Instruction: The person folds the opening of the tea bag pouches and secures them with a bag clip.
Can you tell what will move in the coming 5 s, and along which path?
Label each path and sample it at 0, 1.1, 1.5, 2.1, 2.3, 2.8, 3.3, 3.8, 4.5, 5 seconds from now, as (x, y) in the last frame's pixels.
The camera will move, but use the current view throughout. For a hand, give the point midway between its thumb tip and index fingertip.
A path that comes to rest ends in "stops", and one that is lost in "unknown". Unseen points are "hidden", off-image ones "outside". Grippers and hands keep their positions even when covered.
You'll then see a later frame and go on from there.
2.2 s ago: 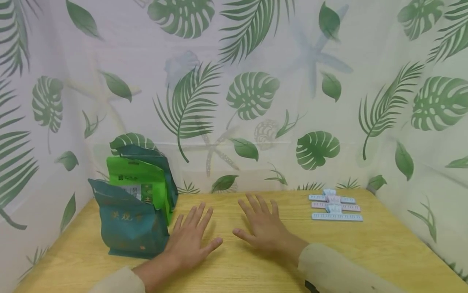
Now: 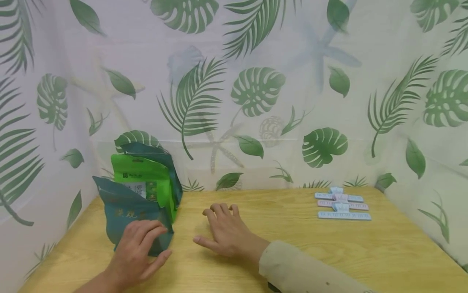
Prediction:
dark teal tea pouch: (134, 215) (134, 215) (134, 215) (134, 215) (134, 215) (137, 216) (140, 213) (144, 213) (148, 213) (150, 214)
left hand: (180, 232) (144, 226) (125, 212) unknown
right hand: (210, 219) (186, 230) (182, 231) (179, 233) (179, 233) (179, 235) (183, 234) (188, 236) (192, 236) (195, 234)

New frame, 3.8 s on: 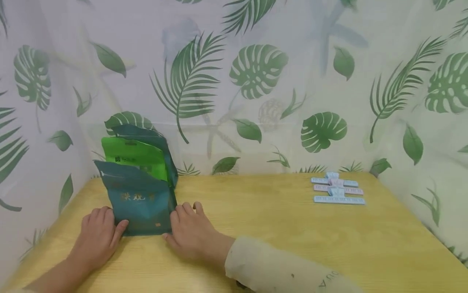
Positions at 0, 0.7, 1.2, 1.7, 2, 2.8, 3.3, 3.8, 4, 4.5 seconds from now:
dark teal tea pouch: (139, 200) (143, 201) (145, 201) (150, 201) (154, 201) (164, 200) (167, 200) (172, 200) (177, 200) (187, 198)
left hand: (139, 214) (143, 214) (146, 215) (149, 216) (153, 217) (162, 216) (164, 215) (169, 215) (173, 214) (182, 212)
right hand: (185, 222) (189, 222) (192, 220) (195, 219) (199, 219) (207, 219) (210, 218) (214, 218) (217, 216) (226, 215)

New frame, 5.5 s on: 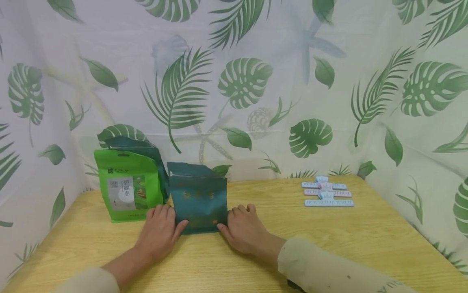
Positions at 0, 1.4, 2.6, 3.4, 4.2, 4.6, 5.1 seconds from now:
dark teal tea pouch: (198, 199) (230, 195) stops
left hand: (192, 213) (218, 210) (218, 212) (220, 212) (220, 167) (239, 163) (239, 167)
right hand: (235, 217) (261, 210) (262, 214) (263, 214) (261, 176) (253, 171) (252, 171)

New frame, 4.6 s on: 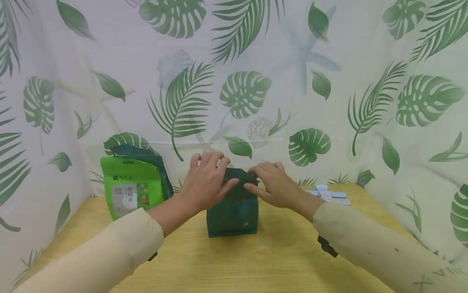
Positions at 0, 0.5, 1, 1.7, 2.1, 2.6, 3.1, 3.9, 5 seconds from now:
right hand: (254, 178) (252, 178) (253, 179) (256, 179) (254, 185) (279, 174) (314, 178) (325, 202) (326, 205)

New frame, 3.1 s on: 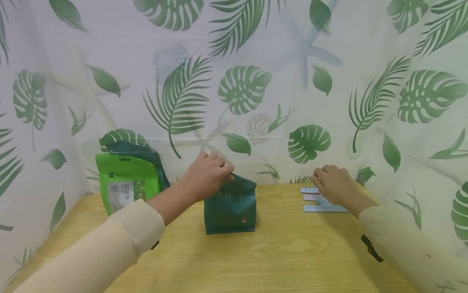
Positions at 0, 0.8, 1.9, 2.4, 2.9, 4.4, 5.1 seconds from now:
light blue bag clip: (327, 208) (325, 209) (327, 211) (325, 209) (320, 202) (289, 177) (285, 183)
right hand: (313, 176) (324, 200) (325, 202) (323, 201) (319, 195) (289, 174) (284, 179)

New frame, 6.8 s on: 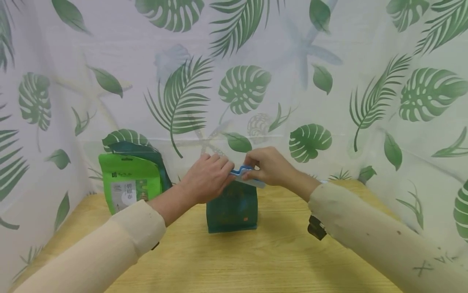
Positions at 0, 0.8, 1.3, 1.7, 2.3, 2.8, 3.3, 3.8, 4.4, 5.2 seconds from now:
dark teal tea pouch: (232, 201) (231, 199) (231, 198) (231, 198) (231, 198) (231, 198) (231, 195) (231, 188) (232, 180) (234, 172)
light blue bag clip: (244, 175) (241, 171) (241, 171) (241, 172) (241, 172) (241, 173) (241, 171) (241, 165) (242, 157) (242, 151)
left hand: (238, 173) (233, 164) (226, 161) (219, 171) (215, 189) (217, 212) (218, 209) (220, 201) (221, 193) (222, 187)
right hand: (251, 173) (253, 167) (259, 173) (265, 186) (265, 196) (261, 212) (261, 211) (260, 204) (261, 195) (262, 189)

